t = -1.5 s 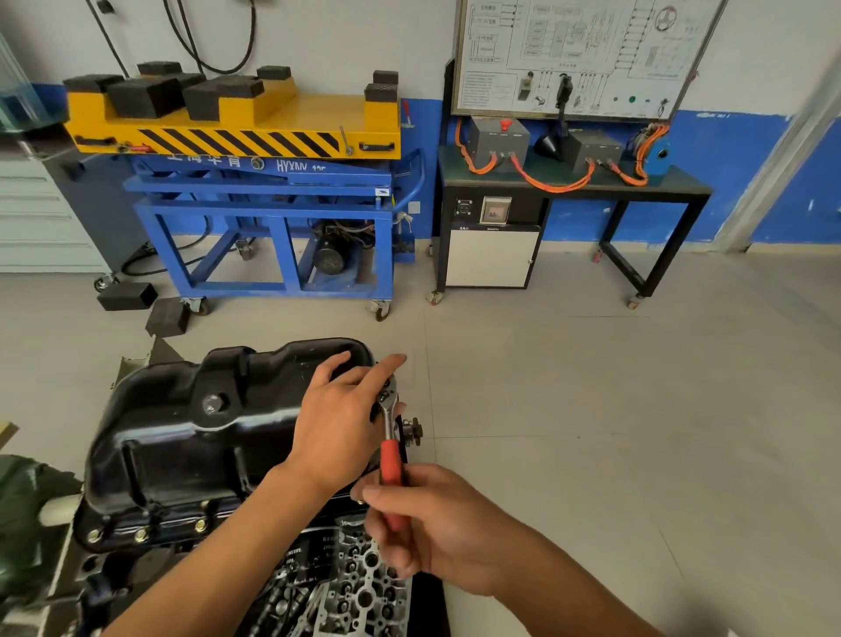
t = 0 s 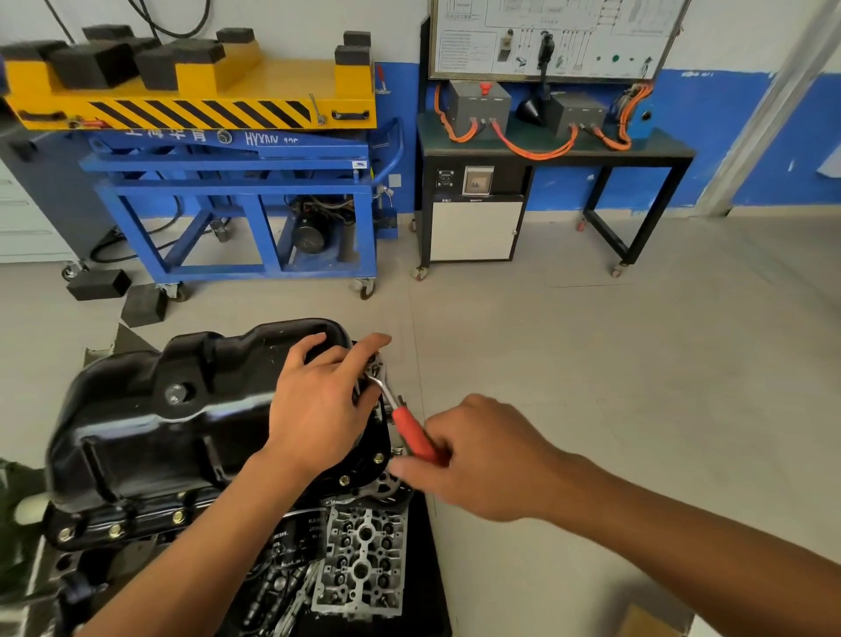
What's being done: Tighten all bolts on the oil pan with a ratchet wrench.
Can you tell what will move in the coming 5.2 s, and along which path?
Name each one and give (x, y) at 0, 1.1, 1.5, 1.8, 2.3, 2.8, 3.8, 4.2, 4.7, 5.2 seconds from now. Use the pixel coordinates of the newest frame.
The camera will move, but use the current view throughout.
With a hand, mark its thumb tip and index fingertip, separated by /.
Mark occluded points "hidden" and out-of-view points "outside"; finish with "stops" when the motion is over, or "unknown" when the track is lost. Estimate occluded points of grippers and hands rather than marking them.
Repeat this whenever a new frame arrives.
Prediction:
red-handled ratchet wrench: (409, 426) (411, 319) (406, 317) (438, 374) (355, 435) (434, 354) (367, 434) (392, 427) (398, 316) (416, 340)
right hand: (392, 465)/(452, 474) (437, 308)/(423, 318) (407, 330)/(402, 308) (423, 382)/(485, 380) (312, 452)/(377, 454) (422, 365)/(459, 356) (329, 436)/(398, 437) (371, 455)/(430, 423) (409, 309)/(405, 316) (386, 341)/(440, 339)

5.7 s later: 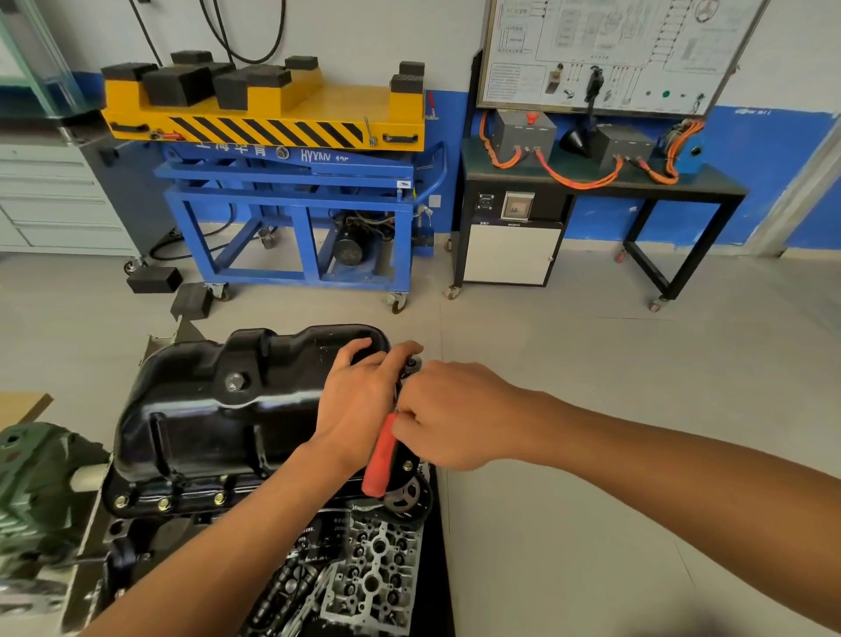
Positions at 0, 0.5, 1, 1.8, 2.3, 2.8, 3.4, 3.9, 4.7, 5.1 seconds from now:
red-handled ratchet wrench: (390, 428) (459, 414) (437, 331) (409, 439) (446, 339) (467, 373) (406, 444) (469, 380) (440, 434) (389, 445)
left hand: (402, 390)/(416, 347) (415, 389)/(418, 359) (415, 387)/(411, 351) (402, 408)/(411, 356) (416, 395)/(413, 357) (419, 395)/(416, 350) (408, 401)/(418, 352) (421, 395)/(418, 355) (416, 390)/(415, 359) (408, 398)/(419, 365)
right hand: (390, 407)/(429, 433) (454, 442)/(486, 421) (434, 334)/(443, 329) (390, 416)/(425, 441) (455, 332)/(457, 341) (439, 378)/(484, 370) (379, 440)/(435, 447) (472, 383)/(474, 384) (420, 408)/(465, 412) (364, 434)/(408, 432)

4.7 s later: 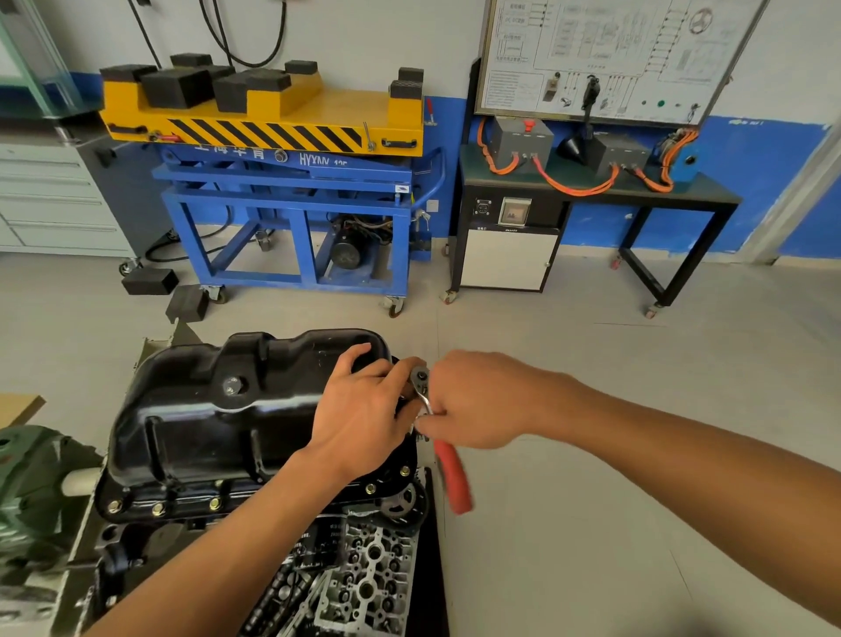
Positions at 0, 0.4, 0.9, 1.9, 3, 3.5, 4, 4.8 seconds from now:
red-handled ratchet wrench: (439, 440) (388, 451) (471, 408) (424, 441) (422, 333) (473, 404) (385, 441) (429, 337)
left hand: (415, 395)/(414, 364) (407, 403)/(418, 370) (419, 400)/(418, 366) (407, 399)/(412, 356) (417, 400)/(418, 332) (423, 396)/(421, 350) (409, 408)/(422, 362) (416, 400)/(410, 349)
right hand: (419, 414)/(464, 418) (363, 439)/(407, 437) (461, 422)/(481, 404) (396, 441)/(465, 435) (438, 320)/(436, 328) (447, 400)/(506, 399) (356, 445)/(391, 441) (437, 329)/(442, 336)

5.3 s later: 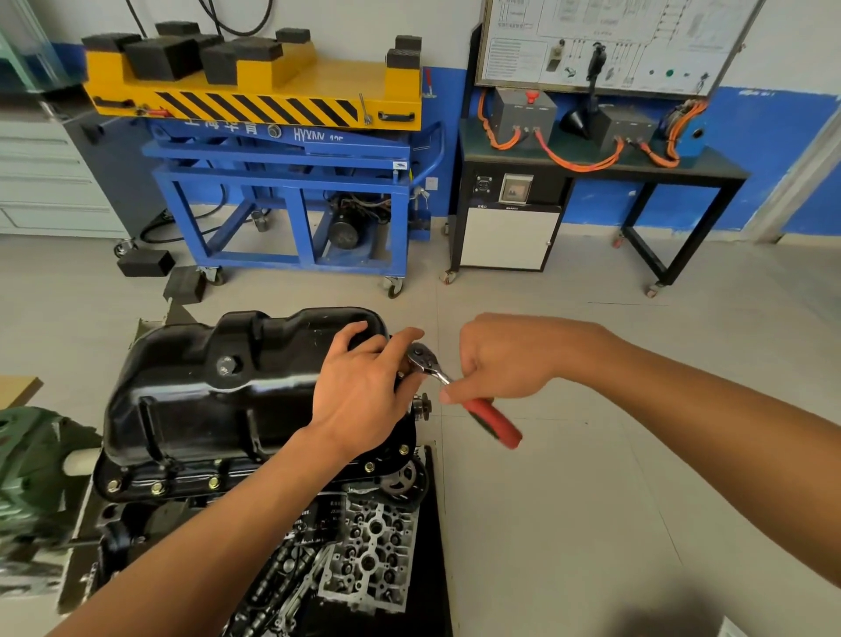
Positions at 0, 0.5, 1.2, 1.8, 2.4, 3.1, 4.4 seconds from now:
red-handled ratchet wrench: (464, 397) (385, 420) (433, 317) (441, 410) (411, 430) (422, 317) (469, 372)
left hand: (420, 371)/(416, 332) (411, 375)/(421, 341) (415, 375)/(406, 336) (411, 377)/(411, 332) (402, 381)/(412, 345) (410, 382)/(403, 335) (415, 379)/(415, 337)
right hand: (435, 388)/(500, 389) (351, 432)/(400, 430) (437, 306)/(449, 312) (418, 414)/(479, 407) (376, 435)/(424, 430) (443, 296)/(442, 308) (465, 390)/(492, 367)

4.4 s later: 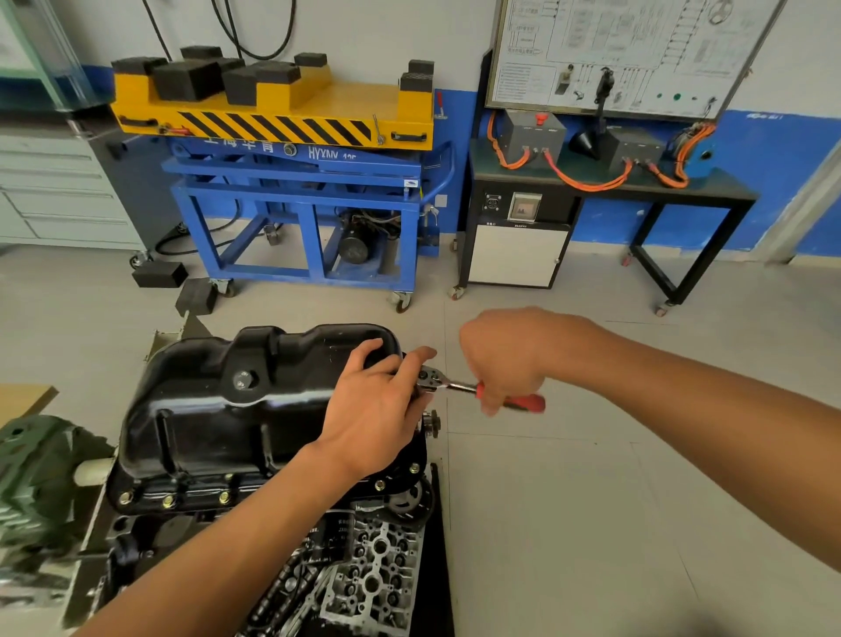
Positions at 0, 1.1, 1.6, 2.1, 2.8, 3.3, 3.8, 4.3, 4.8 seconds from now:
red-handled ratchet wrench: (482, 391) (412, 445) (450, 439) (435, 331) (472, 425) (446, 448) (451, 368) (465, 359) (467, 393)
left hand: (427, 397)/(428, 354) (418, 406)/(428, 345) (418, 401)/(425, 350) (423, 397)/(423, 339) (424, 395)/(423, 341) (403, 410)/(415, 366) (429, 407)/(427, 368) (424, 399)/(411, 382) (426, 421)/(411, 429)
right hand: (479, 409)/(506, 387) (388, 429)/(448, 441) (422, 444)/(476, 434) (450, 322)/(452, 332) (423, 394)/(480, 399) (406, 398)/(452, 434) (434, 378)/(434, 356) (412, 397)/(444, 380) (402, 419)/(448, 411)

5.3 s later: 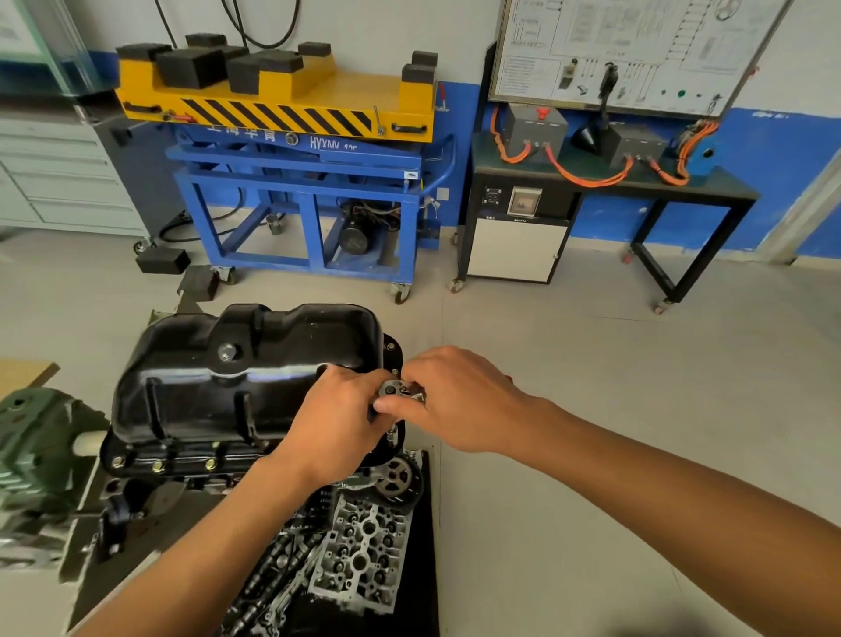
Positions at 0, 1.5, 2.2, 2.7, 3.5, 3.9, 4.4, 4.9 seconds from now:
red-handled ratchet wrench: (443, 387) (453, 414) (324, 430) (337, 373) (359, 467) (347, 380) (350, 469) (338, 427)
left hand: (394, 406)/(390, 407) (400, 418)/(387, 443) (337, 442)/(344, 441) (343, 383)/(354, 355) (355, 495)/(369, 435) (330, 382)/(352, 362) (339, 521)/(343, 449) (301, 450)/(335, 412)
right hand: (374, 400)/(424, 404) (387, 417)/(421, 402) (364, 362)/(369, 422) (388, 371)/(387, 419) (398, 392)/(385, 433) (385, 400)/(392, 442) (400, 392)/(394, 433) (392, 393)/(393, 430)

